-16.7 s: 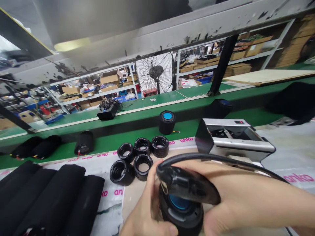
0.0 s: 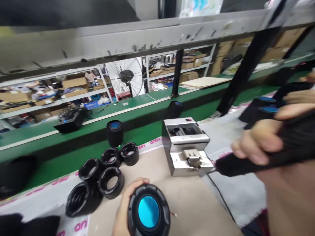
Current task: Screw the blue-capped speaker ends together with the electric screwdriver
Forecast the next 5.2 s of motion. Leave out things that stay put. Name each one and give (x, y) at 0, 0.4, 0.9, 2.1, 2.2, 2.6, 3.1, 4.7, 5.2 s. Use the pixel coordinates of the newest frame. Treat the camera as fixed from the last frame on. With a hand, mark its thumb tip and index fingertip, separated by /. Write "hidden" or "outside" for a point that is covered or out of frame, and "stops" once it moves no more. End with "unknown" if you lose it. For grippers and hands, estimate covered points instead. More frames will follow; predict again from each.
black speaker with blue cap: (149, 212) (164, 199) (164, 196) (166, 198) (166, 198) (167, 201) (164, 196) hidden (164, 194)
black electric screwdriver: (271, 147) (235, 127) (242, 132) hidden hidden hidden (302, 95) hidden (252, 123)
black plastic end ring: (149, 210) (164, 198) (164, 195) (166, 197) (166, 197) (167, 199) (164, 195) hidden (164, 192)
left hand: (156, 216)/(139, 181) (168, 192)/(156, 173) (174, 219)/(160, 171) (183, 226)/(158, 171) (183, 225)/(159, 171) (183, 225)/(166, 180) (177, 222)/(158, 170) unknown
right hand: (313, 109)/(264, 119) (216, 118)/(203, 128) (220, 129)/(214, 147) unknown

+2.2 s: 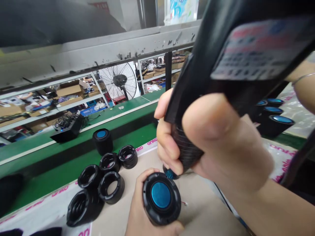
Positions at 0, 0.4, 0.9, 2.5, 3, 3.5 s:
black electric screwdriver: hidden hidden (248, 95) hidden (223, 120) (258, 108)
left hand: (178, 221)/(154, 171) (178, 221)/(161, 179) (173, 219)/(154, 170) unknown

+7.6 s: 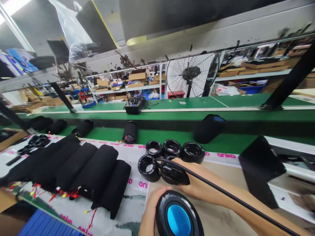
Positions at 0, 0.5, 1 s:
black electric screwdriver: (174, 172) (179, 163) (174, 168)
right hand: (179, 183)/(170, 173) (177, 180)/(173, 157) (176, 182)/(171, 161)

